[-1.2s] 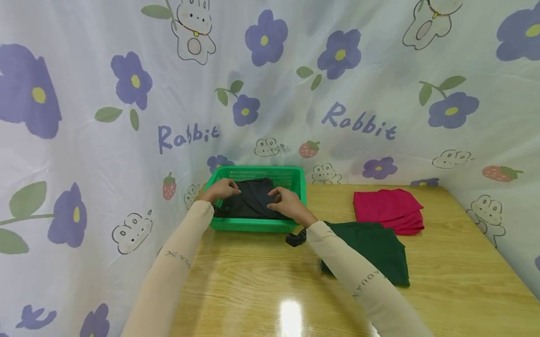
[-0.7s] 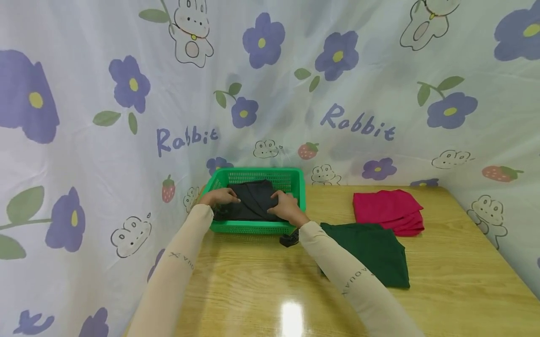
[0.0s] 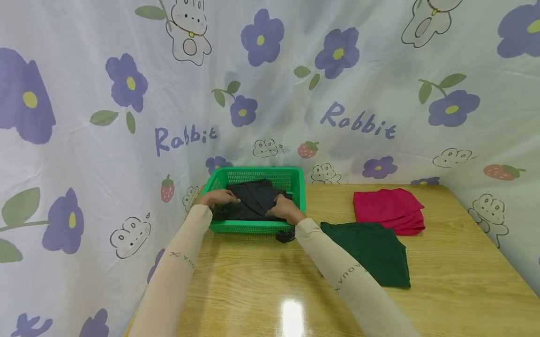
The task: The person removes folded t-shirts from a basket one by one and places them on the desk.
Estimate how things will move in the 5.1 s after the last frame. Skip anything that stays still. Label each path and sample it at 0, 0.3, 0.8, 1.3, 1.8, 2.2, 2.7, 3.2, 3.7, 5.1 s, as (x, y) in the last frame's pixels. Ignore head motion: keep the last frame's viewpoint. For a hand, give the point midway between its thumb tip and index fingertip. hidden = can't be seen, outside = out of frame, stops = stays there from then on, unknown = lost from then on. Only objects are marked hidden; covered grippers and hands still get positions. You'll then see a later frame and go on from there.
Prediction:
dark gray folded t-shirt: (251, 200) (250, 201) (250, 201) (250, 202) (250, 199) (252, 197) (257, 196) (264, 194) (272, 191) (315, 199)
left hand: (228, 200) (228, 199) (229, 202) (228, 204) (226, 197) (224, 195) (228, 194) (232, 193) (239, 193) (281, 201)
right hand: (261, 207) (261, 206) (257, 204) (256, 206) (256, 199) (257, 195) (264, 194) (271, 192) (280, 191) (328, 202)

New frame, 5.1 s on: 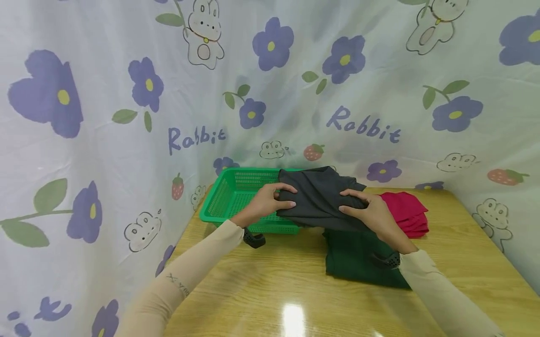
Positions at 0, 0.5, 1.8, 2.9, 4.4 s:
dark gray folded t-shirt: (321, 198) (339, 204) (381, 221) (421, 236) (454, 260)
left hand: (287, 200) (303, 204) (348, 219) (390, 238) (423, 266)
right hand: (333, 202) (351, 207) (399, 227) (440, 240) (476, 262)

